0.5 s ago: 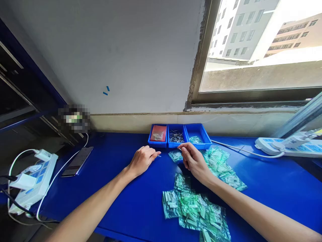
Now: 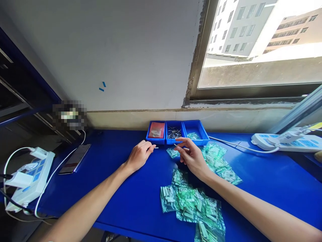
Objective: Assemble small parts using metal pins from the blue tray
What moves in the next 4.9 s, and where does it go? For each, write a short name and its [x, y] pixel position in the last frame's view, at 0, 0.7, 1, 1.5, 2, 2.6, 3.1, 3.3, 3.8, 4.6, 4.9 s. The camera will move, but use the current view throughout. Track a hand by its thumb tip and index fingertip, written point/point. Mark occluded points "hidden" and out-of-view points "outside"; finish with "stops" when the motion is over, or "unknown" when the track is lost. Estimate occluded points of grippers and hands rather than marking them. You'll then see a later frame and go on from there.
thin metal pin: [176, 145] [175, 145] [175, 145] [175, 143] [174, 145] [179, 141] [178, 143] [181, 140] [179, 141] [179, 140] [175, 145]
left hand: [155, 146]/[151, 153] [154, 145]/[154, 147] [154, 144]/[155, 146] [154, 144]/[155, 146] [154, 144]/[155, 145] [155, 146]/[155, 150] [156, 147]/[155, 152] [155, 147]/[155, 152] [156, 148]/[158, 150] stops
right hand: [178, 147]/[176, 141] [179, 145]/[175, 147] [178, 145]/[176, 147] [177, 146]/[177, 147] [175, 147]/[176, 148] [181, 143]/[180, 145] [180, 145]/[180, 146] [182, 142]/[180, 144] [180, 142]/[182, 144] [179, 143]/[180, 146] [176, 146]/[180, 149]

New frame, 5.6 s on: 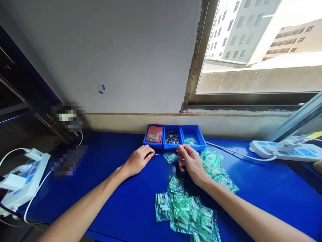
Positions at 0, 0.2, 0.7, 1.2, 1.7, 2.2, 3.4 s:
small white sleeve part: [157, 155] [157, 154] [162, 161] hidden hidden hidden hidden
thin metal pin: [178, 145] [179, 141] [164, 160] [169, 153] [173, 148] stops
green plastic bag of white parts: [164, 207] [164, 207] [164, 207] [164, 207] [164, 207] [164, 207] [159, 167]
left hand: [154, 153]/[155, 155] [154, 153]/[155, 155] [160, 161]/[160, 164] [159, 162]/[160, 164] [158, 160]/[158, 161] [166, 188]/[159, 170] [157, 161]/[157, 160]
right hand: [179, 144]/[179, 152] [179, 143]/[177, 148] [165, 161]/[165, 165] [172, 153]/[176, 158] [174, 150]/[173, 151] stops

